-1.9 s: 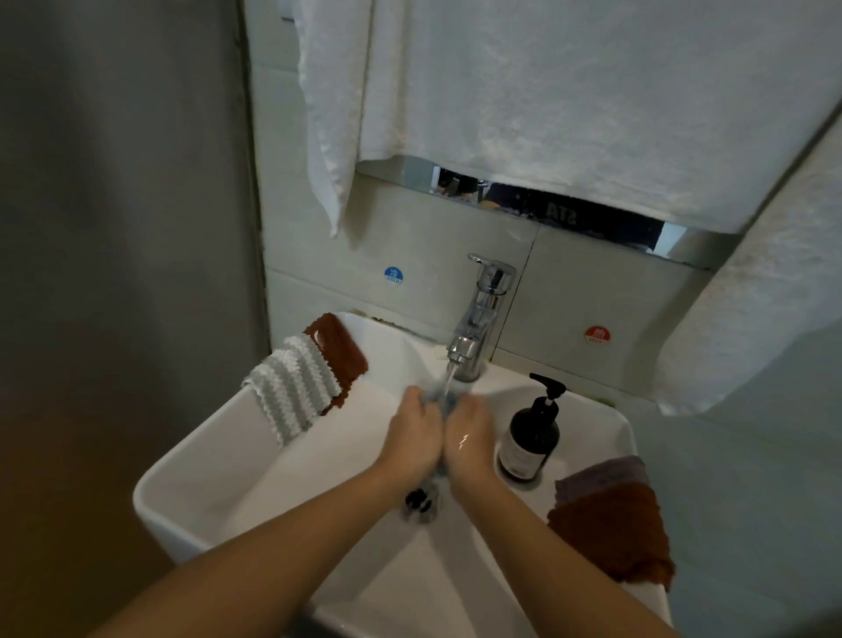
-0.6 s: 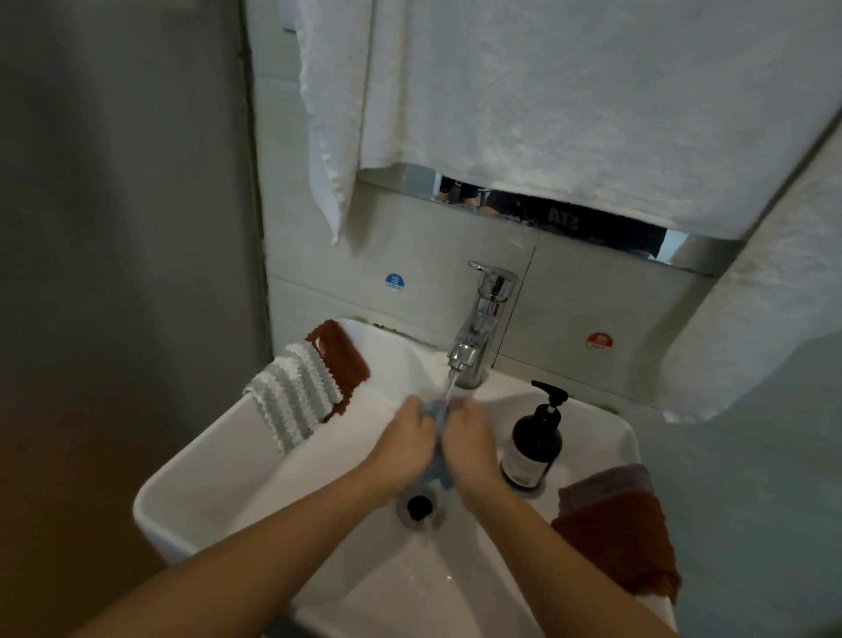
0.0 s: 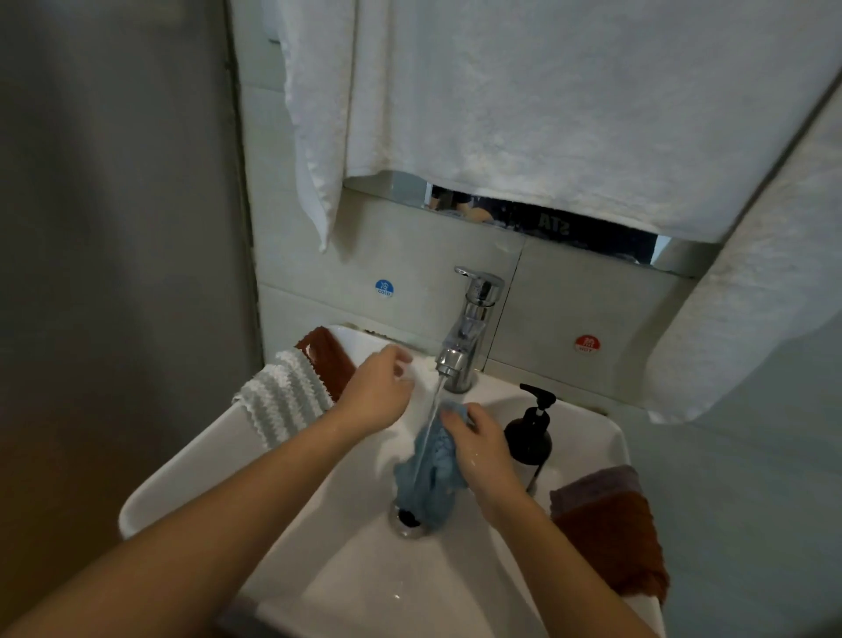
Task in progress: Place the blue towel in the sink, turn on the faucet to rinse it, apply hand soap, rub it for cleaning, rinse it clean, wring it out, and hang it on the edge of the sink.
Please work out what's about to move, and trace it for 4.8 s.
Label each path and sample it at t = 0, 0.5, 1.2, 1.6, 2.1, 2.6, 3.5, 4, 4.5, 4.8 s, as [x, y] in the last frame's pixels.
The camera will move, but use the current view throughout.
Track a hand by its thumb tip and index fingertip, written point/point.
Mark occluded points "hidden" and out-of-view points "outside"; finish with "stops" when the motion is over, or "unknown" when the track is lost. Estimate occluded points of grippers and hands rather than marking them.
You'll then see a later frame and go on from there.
blue towel: [432, 470] [427, 482] [430, 457] [422, 450] [414, 493] [433, 453] [432, 428] [434, 425] [436, 421] [436, 430]
left hand: [412, 377]/[412, 358] [441, 312]/[466, 249] [404, 439]/[435, 392] [411, 415]/[415, 423] [426, 421]/[428, 439] [436, 404]/[442, 411] [449, 410]/[455, 417] [434, 410]/[443, 431] [447, 407]/[452, 408] [437, 398]/[443, 422]
right hand: [442, 405]/[440, 421] [435, 412]/[435, 434] [450, 395]/[428, 408] [462, 412]/[439, 431] [432, 426]/[422, 436] [442, 411]/[429, 413] [458, 406]/[447, 412] [449, 414]/[433, 435] [462, 402]/[443, 403] [440, 404]/[425, 414]

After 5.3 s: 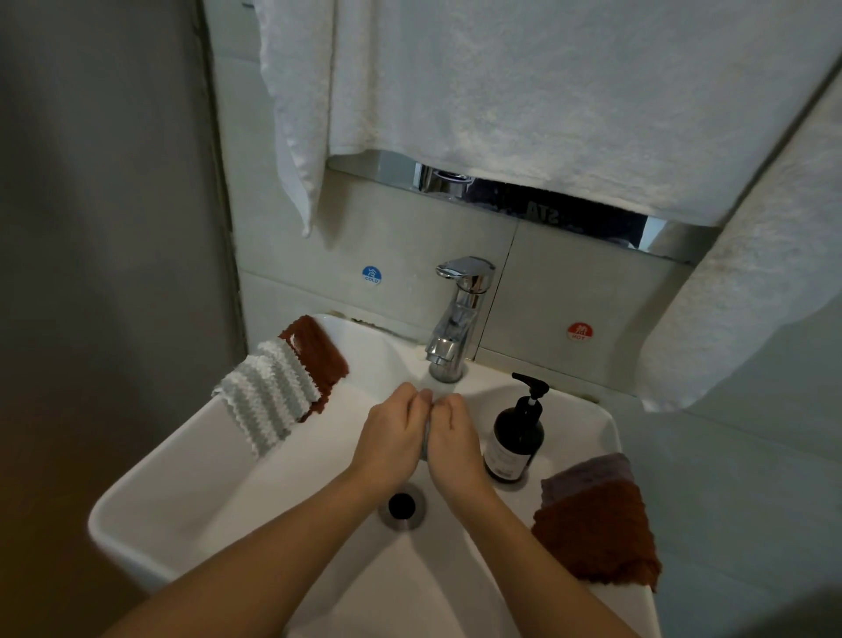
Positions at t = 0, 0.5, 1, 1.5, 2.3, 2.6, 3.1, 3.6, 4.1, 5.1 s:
blue towel: [428, 437] [429, 434] [430, 431] [422, 436] [410, 443] [405, 435] [393, 444] [410, 411] [439, 397] [488, 369]
left hand: [424, 390]/[425, 417] [416, 387]/[427, 421] [428, 387]/[427, 414] [413, 387]/[425, 420] [404, 396]/[392, 407] [384, 399]/[378, 393] [346, 389]/[349, 371] [344, 394]/[323, 368] [339, 360]/[348, 336] [400, 356]/[428, 304]
right hand: [438, 399]/[427, 416] [431, 399]/[415, 419] [439, 398]/[434, 403] [430, 402]/[425, 421] [438, 437]/[428, 415] [453, 435]/[440, 435] [471, 435]/[453, 404] [496, 382]/[499, 386] [521, 365]/[501, 355] [577, 373]/[570, 328]

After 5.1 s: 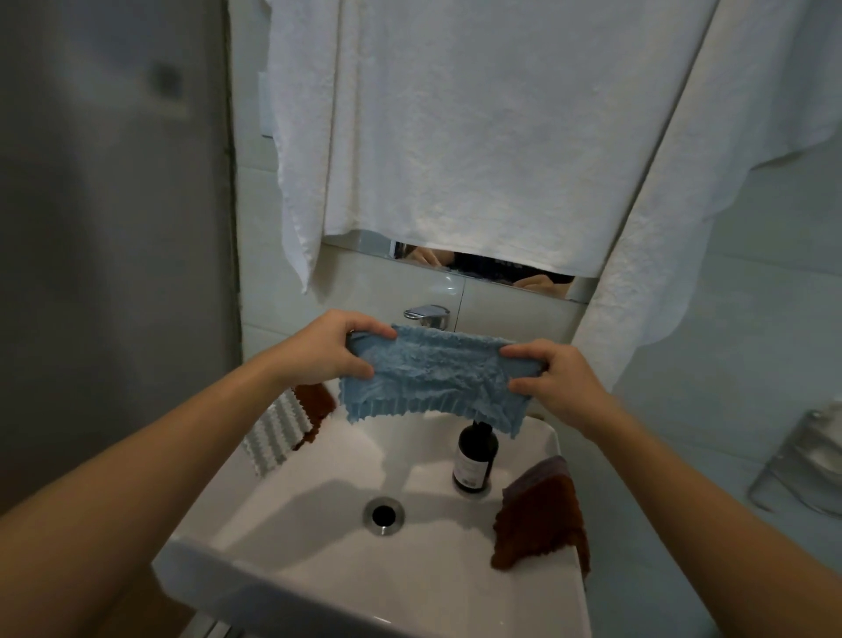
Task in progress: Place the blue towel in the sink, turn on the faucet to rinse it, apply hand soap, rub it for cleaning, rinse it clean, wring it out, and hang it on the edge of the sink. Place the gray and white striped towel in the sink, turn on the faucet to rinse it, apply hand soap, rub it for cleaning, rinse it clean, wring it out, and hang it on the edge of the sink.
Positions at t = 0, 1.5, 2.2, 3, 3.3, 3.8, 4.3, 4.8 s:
blue towel: [438, 376] [566, 524] [554, 541] [541, 520] stops
gray and white striped towel: [276, 431] [276, 431] [276, 431] [276, 431] [276, 431] [267, 420] [268, 421] [335, 492]
left hand: [378, 375]/[397, 337] [486, 504]/[515, 470] [528, 547]/[529, 508] [372, 460]/[376, 415] [258, 383]/[263, 359] [250, 397]/[269, 384] [245, 393]/[247, 377] [315, 470]/[324, 445]
right hand: [508, 383]/[501, 351] [649, 549]/[632, 513] [587, 564]/[582, 527] [490, 466]/[493, 450] [355, 459]/[372, 447] [291, 414]/[305, 410] [313, 411]/[311, 407] [400, 494]/[400, 483]

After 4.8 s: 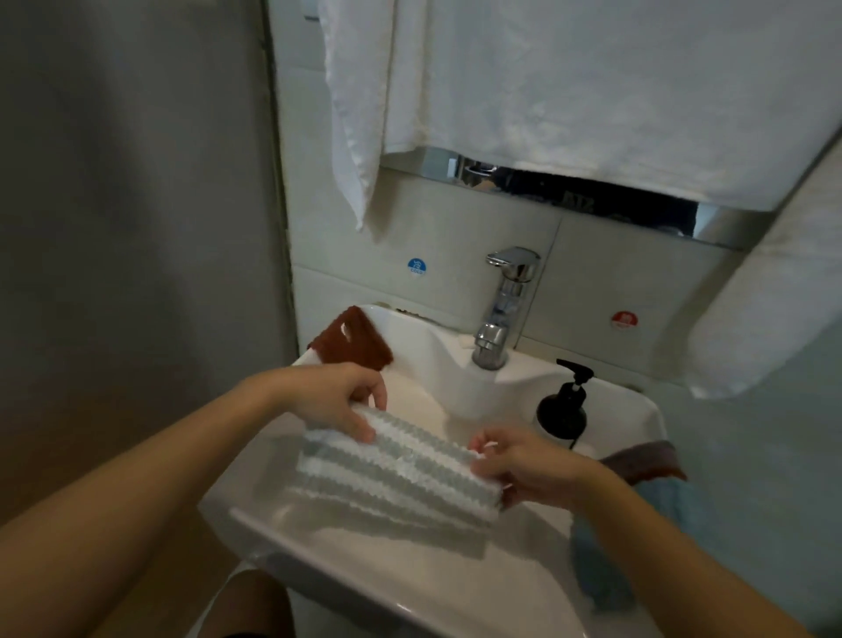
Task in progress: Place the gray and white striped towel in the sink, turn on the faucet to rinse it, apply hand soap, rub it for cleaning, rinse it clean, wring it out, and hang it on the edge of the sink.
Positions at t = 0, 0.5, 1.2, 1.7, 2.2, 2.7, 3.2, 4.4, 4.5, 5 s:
gray and white striped towel: [399, 470] [437, 509] [436, 499] [435, 496] [435, 496] [435, 496] [436, 496] [419, 466] [413, 467] [463, 503]
left hand: [375, 439]/[384, 411] [405, 469]/[407, 446] [381, 502]/[408, 453] [470, 352]/[471, 308] [484, 318]/[511, 266] [487, 313]/[520, 266] [482, 306]/[522, 260] [380, 461]/[402, 416] [371, 465]/[396, 420] [424, 497]/[444, 452]
right hand: [471, 472]/[470, 459] [489, 503]/[503, 478] [475, 531]/[489, 469] [479, 518]/[498, 474] [479, 519]/[498, 475] [478, 518]/[496, 472] [478, 520]/[496, 472] [455, 483]/[467, 443] [450, 485]/[461, 439] [505, 519]/[512, 475]

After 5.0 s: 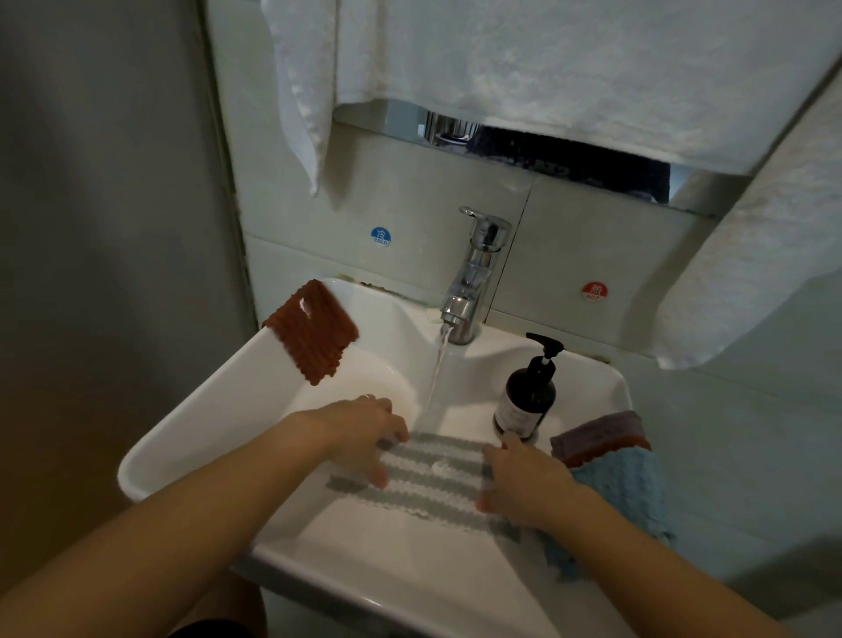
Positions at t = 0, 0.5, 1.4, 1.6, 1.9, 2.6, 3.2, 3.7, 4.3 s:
gray and white striped towel: [432, 480] [419, 443] [413, 467] [434, 471] [435, 463] [379, 459] [416, 465] stops
left hand: [392, 476]/[413, 429] [372, 431]/[387, 399] [373, 469]/[390, 418] [399, 451]/[411, 420] [403, 436]/[417, 405] [336, 449]/[362, 404] [381, 452]/[393, 414] [428, 307]/[426, 232] [420, 292]/[462, 212]
right hand: [474, 494]/[481, 450] [447, 463]/[466, 433] [454, 494]/[466, 434] [477, 493]/[489, 438] [475, 473]/[496, 449] [419, 475]/[437, 436] [457, 479]/[476, 442] [451, 484]/[471, 439] [460, 477]/[476, 438]

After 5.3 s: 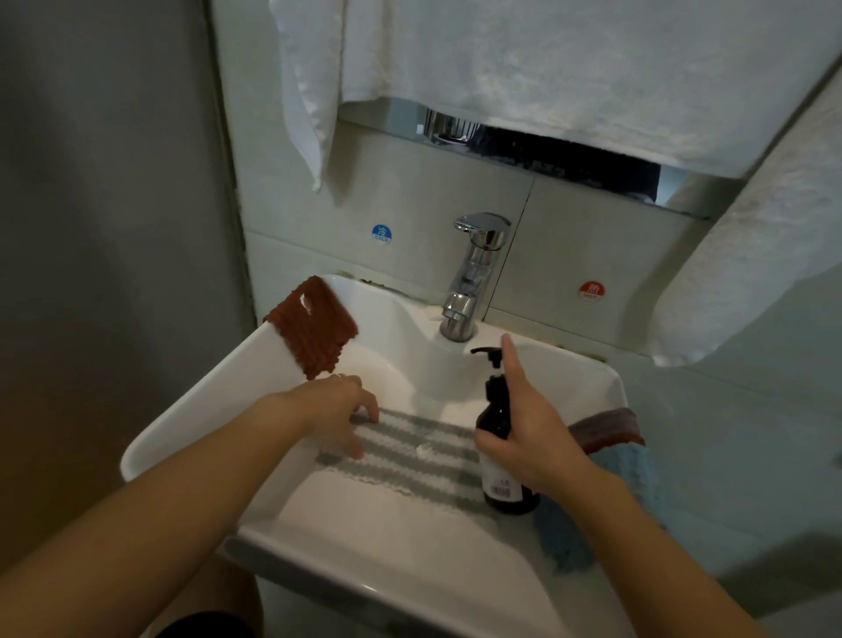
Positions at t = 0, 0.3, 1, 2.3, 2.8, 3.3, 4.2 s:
gray and white striped towel: [410, 458] [406, 457] [404, 458] [418, 460] [412, 465] [429, 404] [440, 394]
dark soap pump bottle: [504, 441] [493, 473] [494, 477] [540, 399] stops
left hand: [367, 451]/[380, 415] [366, 450]/[381, 416] [366, 450]/[380, 417] [368, 448]/[381, 407] [370, 463]/[379, 428] [420, 346]/[431, 379] [435, 341]/[435, 354]
right hand: [473, 426]/[508, 329] [455, 465]/[451, 372] [458, 467]/[444, 392] [543, 376]/[591, 342] [454, 456]/[477, 444] [441, 377]/[426, 392] [458, 353]/[443, 371]

